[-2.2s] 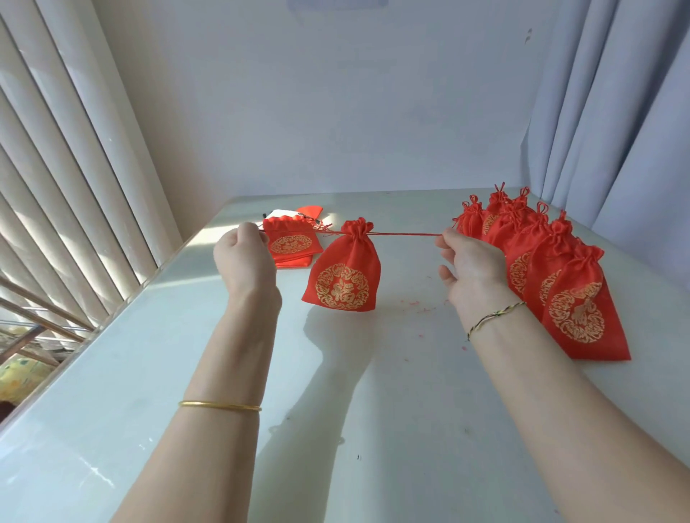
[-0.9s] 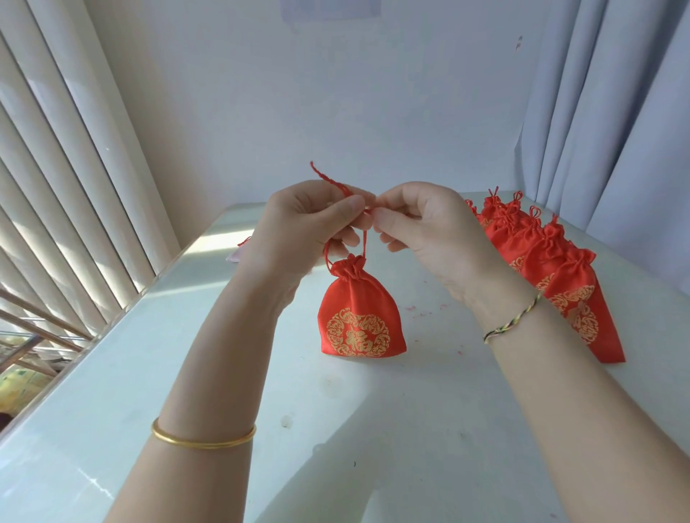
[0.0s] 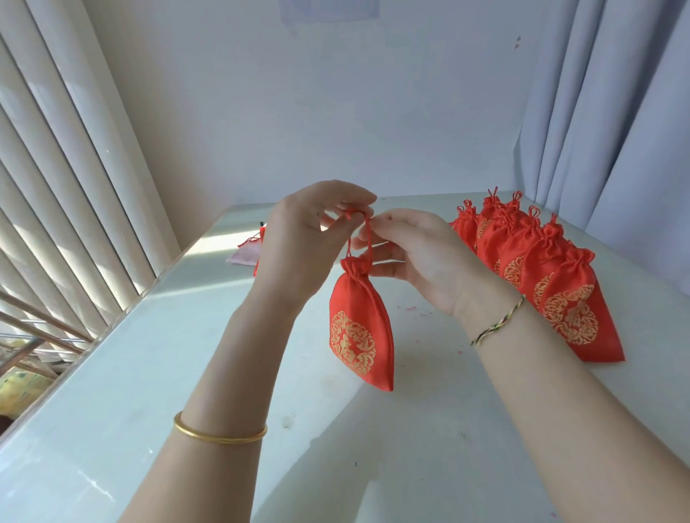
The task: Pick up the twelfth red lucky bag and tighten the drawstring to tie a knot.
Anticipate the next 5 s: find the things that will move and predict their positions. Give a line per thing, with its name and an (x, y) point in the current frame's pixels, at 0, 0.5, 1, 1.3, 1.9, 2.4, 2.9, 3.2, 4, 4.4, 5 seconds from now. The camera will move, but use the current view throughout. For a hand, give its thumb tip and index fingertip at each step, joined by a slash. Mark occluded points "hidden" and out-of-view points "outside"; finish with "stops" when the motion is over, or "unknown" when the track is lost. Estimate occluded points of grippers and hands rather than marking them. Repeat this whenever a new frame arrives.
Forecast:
red drawstring bag with gold emblem: (360, 327) (363, 308) (336, 299) (339, 318) (341, 311) (342, 315) (350, 321) (360, 324) (374, 306) stops
left hand: (356, 215)/(374, 196) (304, 211)/(324, 238) (284, 186)/(298, 213) (363, 240)/(363, 238) (340, 213)/(351, 222) (335, 213)/(344, 220) (339, 215)/(350, 222) (336, 220)/(346, 195) (381, 243)/(371, 243) (362, 233)/(369, 240) (357, 237)/(373, 235)
right hand: (367, 223)/(358, 237) (407, 221)/(407, 235) (402, 241)/(402, 251) (379, 201)/(377, 222) (367, 234)/(368, 224) (337, 241)/(341, 228) (348, 234)/(334, 239) (353, 236)/(348, 238) (378, 236)/(373, 237) (378, 233)/(375, 239) (371, 240)/(383, 247)

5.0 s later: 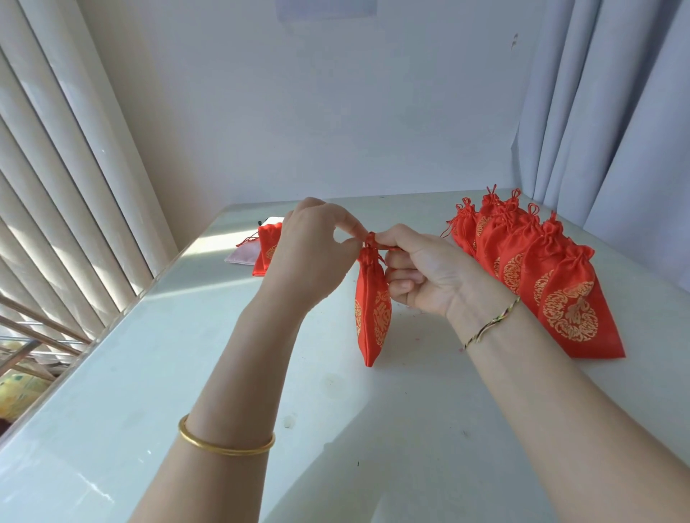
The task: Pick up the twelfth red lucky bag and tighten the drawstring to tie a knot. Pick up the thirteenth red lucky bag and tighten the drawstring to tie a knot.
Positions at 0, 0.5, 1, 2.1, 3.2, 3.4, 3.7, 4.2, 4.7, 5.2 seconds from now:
red drawstring bag with gold emblem: (372, 306) (368, 301) (363, 309) (607, 330) (573, 297) stops
red drawstring bag with gold emblem: (270, 239) (270, 239) (270, 239) (270, 239) (270, 239) (270, 239) (287, 245) (384, 327) (380, 323) (370, 308)
left hand: (357, 235)/(373, 234) (335, 229)/(338, 236) (346, 243)/(353, 248) (555, 331)/(540, 321) (391, 288)/(382, 267) (315, 282)/(315, 260) (320, 264)/(317, 268) (394, 343)/(406, 341) (337, 278)/(337, 281) (326, 263)/(329, 247)
right hand: (371, 239)/(384, 245) (377, 243)/(384, 241) (391, 246)/(392, 236) (586, 351)/(612, 333) (435, 294)/(442, 272) (387, 285)/(390, 272) (399, 291)/(394, 279) (383, 283)/(390, 291) (384, 280)/(373, 245) (406, 243)/(400, 243)

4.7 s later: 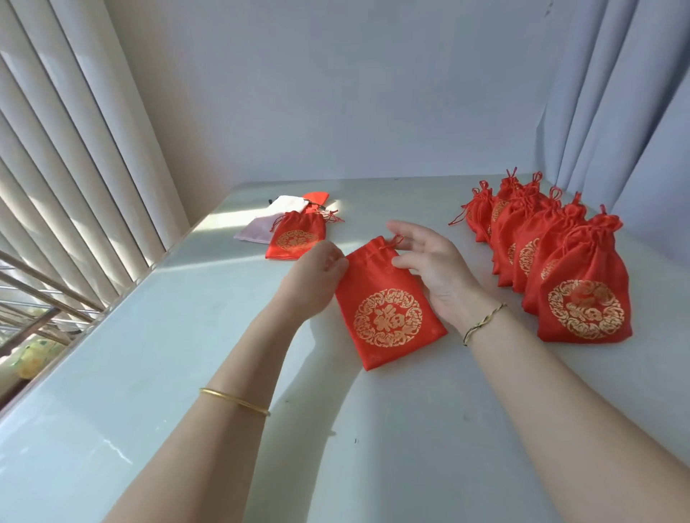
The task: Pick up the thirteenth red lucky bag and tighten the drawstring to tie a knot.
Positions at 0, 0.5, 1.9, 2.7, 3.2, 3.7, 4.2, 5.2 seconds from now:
red drawstring bag with gold emblem: (386, 305) (376, 290) (375, 267) (352, 285) (353, 282) (362, 281) (348, 292) (352, 268)
left hand: (344, 257)/(344, 261) (333, 242)/(336, 225) (251, 207)/(270, 228) (388, 212)/(385, 220) (355, 184)/(366, 196) (371, 219)/(382, 205) (364, 203)/(381, 180) (299, 175)/(322, 190)
right hand: (392, 261)/(382, 225) (416, 225)/(410, 224) (474, 221)/(483, 208) (392, 153)/(389, 147) (380, 191)/(370, 202) (400, 186)/(377, 185) (370, 211)/(360, 222) (422, 215)/(421, 232)

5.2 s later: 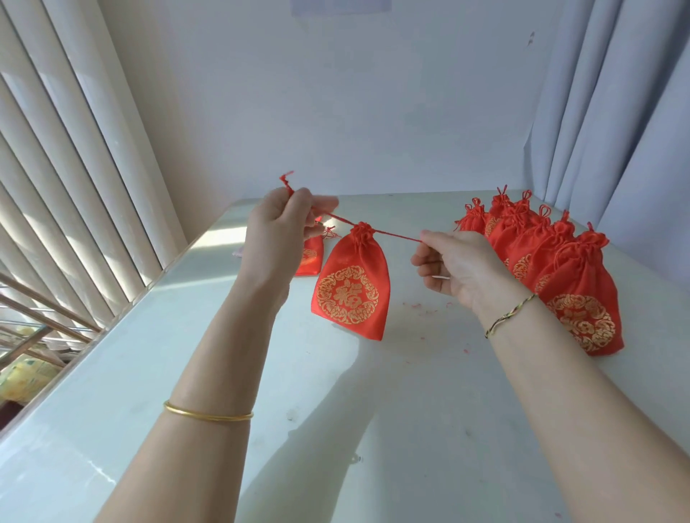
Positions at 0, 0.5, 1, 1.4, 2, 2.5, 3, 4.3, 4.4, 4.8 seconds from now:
red drawstring bag with gold emblem: (353, 285) (360, 309) (359, 306) (359, 305) (362, 297) (364, 298) (369, 293) (661, 353) (653, 349) (626, 319)
left hand: (302, 196)/(324, 210) (378, 240)/(376, 239) (352, 219)/(358, 225) (347, 223)/(351, 233) (361, 232)/(373, 224) (368, 235)/(373, 230) (339, 229)/(344, 237) (580, 334)/(539, 307) (568, 348)/(546, 331) (553, 314)/(543, 306)
right hand: (420, 233)/(419, 250) (387, 184)/(380, 215) (355, 241)/(367, 229) (358, 240)/(354, 238) (367, 236)/(372, 243) (368, 235)/(376, 243) (389, 237)/(388, 218) (598, 321)/(612, 330) (595, 320)/(611, 333) (613, 305)/(623, 307)

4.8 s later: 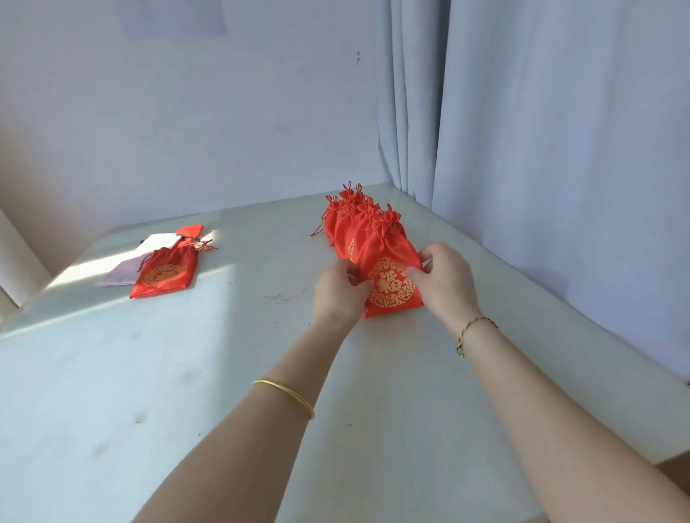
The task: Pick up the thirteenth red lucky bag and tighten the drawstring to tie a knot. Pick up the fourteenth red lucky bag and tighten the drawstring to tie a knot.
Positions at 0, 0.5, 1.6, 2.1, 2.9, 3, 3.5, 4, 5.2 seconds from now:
red drawstring bag with gold emblem: (389, 272) (390, 274) (317, 268) stops
red drawstring bag with gold emblem: (166, 272) (166, 272) (165, 277) (211, 328) (193, 280) (190, 281) (181, 286) (175, 284) (128, 299)
left hand: (369, 280)/(362, 275) (378, 279)/(357, 272) (201, 289)/(214, 286) (205, 304)/(190, 303) (167, 257)/(177, 253) (158, 257)/(171, 252) (138, 256)/(152, 248) (112, 243)/(119, 250) (175, 212)/(194, 226)
right hand: (408, 265)/(416, 265) (405, 269)/(432, 257) (255, 286)/(248, 277) (246, 289)/(243, 280) (234, 245)/(227, 231) (236, 247)/(233, 231) (253, 249)/(245, 246) (268, 234)/(263, 236) (208, 177)/(205, 203)

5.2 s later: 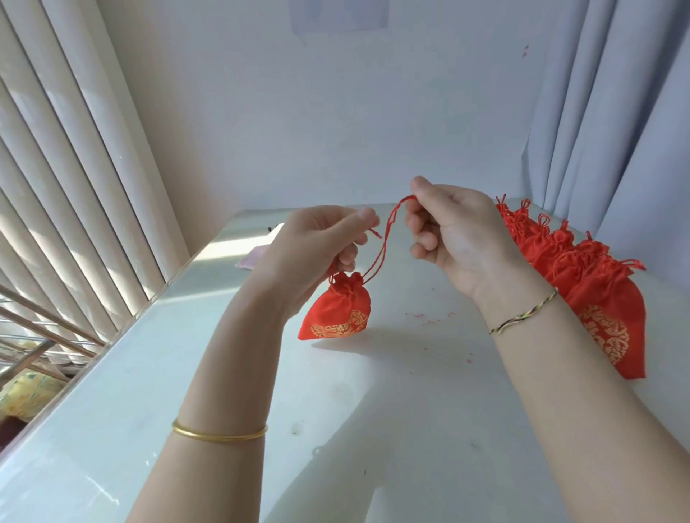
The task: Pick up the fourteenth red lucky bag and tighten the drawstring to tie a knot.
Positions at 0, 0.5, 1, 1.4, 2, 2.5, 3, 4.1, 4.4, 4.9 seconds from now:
red drawstring bag with gold emblem: (339, 311) (378, 323) (356, 303) (387, 334) (377, 290) (387, 280) (362, 295) (375, 302) (368, 302) (364, 300)
left hand: (369, 214)/(378, 230) (369, 217)/(384, 230) (364, 237)/(372, 230) (363, 238)/(391, 216) (335, 216)/(351, 223) (310, 221)/(315, 260) (325, 196)/(345, 219) (355, 236)/(363, 247) (347, 238)/(352, 242) (357, 245)/(375, 239)
right hand: (409, 177)/(407, 207) (387, 212)/(371, 228) (372, 244)/(384, 267) (375, 239)/(352, 247) (403, 215)/(399, 234) (427, 223)/(424, 240) (407, 215)/(402, 235) (357, 261)/(365, 247) (362, 255)/(356, 253) (370, 248)/(370, 259)

